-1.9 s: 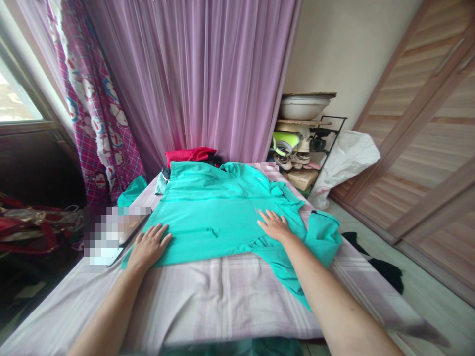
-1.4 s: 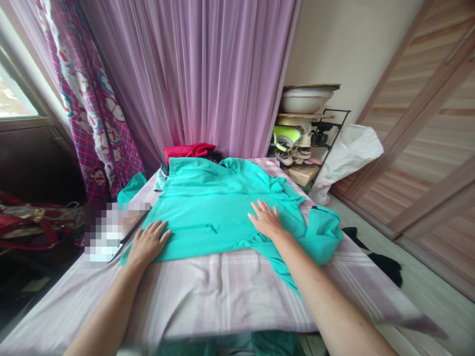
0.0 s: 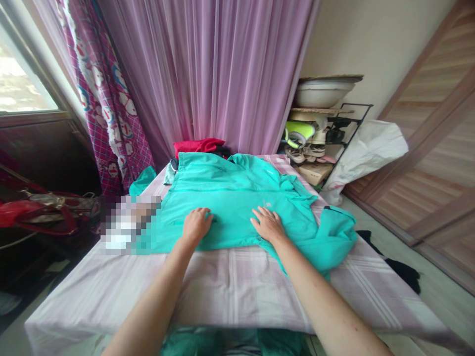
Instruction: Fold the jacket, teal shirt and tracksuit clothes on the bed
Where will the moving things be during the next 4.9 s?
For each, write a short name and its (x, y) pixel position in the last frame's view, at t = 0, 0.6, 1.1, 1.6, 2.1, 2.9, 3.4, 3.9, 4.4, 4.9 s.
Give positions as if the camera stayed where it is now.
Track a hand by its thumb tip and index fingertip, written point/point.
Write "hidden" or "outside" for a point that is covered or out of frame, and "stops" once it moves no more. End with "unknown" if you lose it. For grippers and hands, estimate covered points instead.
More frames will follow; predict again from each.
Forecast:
left hand: (213, 216)/(211, 212) (217, 208)/(212, 199) (184, 208)/(179, 201) (183, 208)/(177, 200) (191, 201)/(181, 204) (199, 196)/(196, 190) (185, 197)/(180, 191) (184, 197)/(181, 191) (184, 197)/(181, 191) (196, 213)/(194, 205)

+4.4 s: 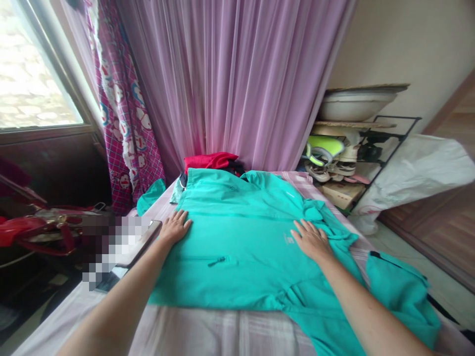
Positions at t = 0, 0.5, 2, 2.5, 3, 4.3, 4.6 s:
left hand: (190, 220)/(188, 212) (202, 243)/(200, 231) (181, 256)/(181, 245) (180, 256)/(182, 245) (180, 256)/(185, 248) (207, 257)/(210, 249) (226, 277)/(229, 261)
right hand: (293, 231)/(294, 222) (260, 246)/(258, 231) (318, 258)/(317, 247) stops

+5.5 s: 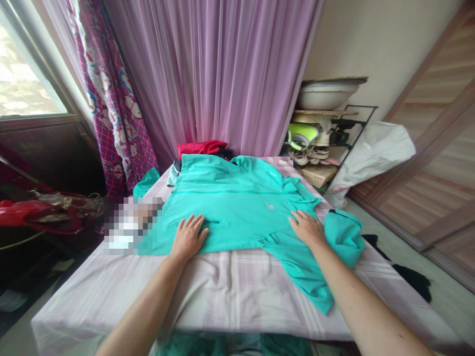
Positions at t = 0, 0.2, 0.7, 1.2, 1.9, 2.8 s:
left hand: (208, 229)/(207, 218) (215, 239)/(218, 228) (216, 238)/(218, 230) (215, 239)/(218, 229) (215, 239)/(218, 229) (184, 235)/(184, 221)
right hand: (292, 218)/(291, 212) (292, 218)/(292, 212) (279, 220)/(281, 212) (261, 217)/(263, 208) (277, 210)/(281, 202) (290, 219)/(290, 211)

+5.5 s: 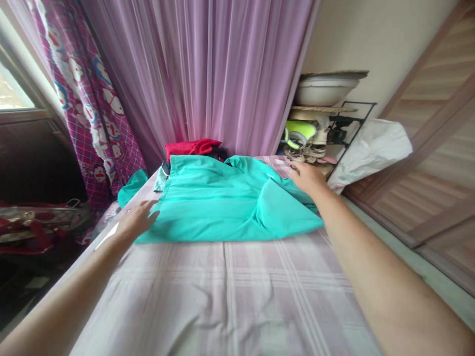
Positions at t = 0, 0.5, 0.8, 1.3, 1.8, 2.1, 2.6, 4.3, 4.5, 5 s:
right hand: (291, 171)/(289, 164) (303, 222)/(305, 224) (304, 229)/(305, 233) (304, 233)/(307, 241) stops

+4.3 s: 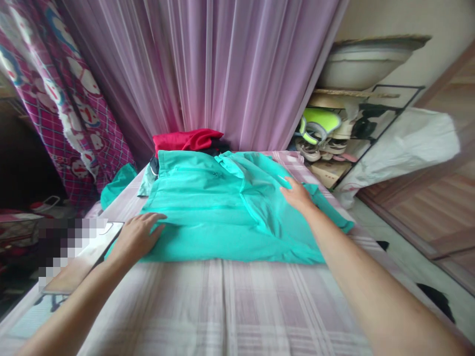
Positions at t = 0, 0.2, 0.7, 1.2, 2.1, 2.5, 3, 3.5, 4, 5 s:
left hand: (167, 228)/(168, 221) (185, 251)/(188, 233) (157, 261)/(168, 243) (141, 288)/(158, 266) (189, 259)/(189, 238) (187, 252)/(185, 233) (184, 251)/(182, 231) (187, 251)/(184, 232) (246, 265)/(239, 242) (161, 262)/(161, 241)
right hand: (282, 191)/(282, 181) (281, 223)/(278, 209) (332, 271)/(306, 250) (347, 287)/(320, 264) (272, 252)/(271, 234) (271, 249)/(271, 232) (315, 257)/(307, 239) (261, 256)/(265, 235) (262, 258)/(266, 237) (254, 260)/(255, 236)

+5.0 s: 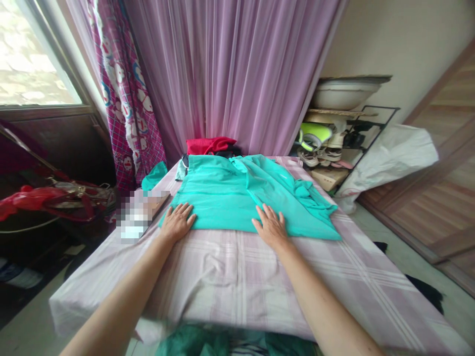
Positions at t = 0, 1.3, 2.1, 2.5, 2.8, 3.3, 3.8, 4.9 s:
left hand: (194, 215)/(193, 206) (192, 217)/(192, 209) (215, 212)/(215, 208) (233, 171)/(231, 171) (252, 165)/(257, 165) (243, 158)/(244, 162) (212, 159)/(212, 164) (187, 196)/(189, 191)
right hand: (256, 219)/(258, 206) (282, 222)/(281, 217) (299, 208)/(298, 207) (302, 210)/(301, 208) (304, 213)/(300, 209) (304, 215)/(300, 212) (310, 221)/(304, 220) (257, 197)/(252, 189)

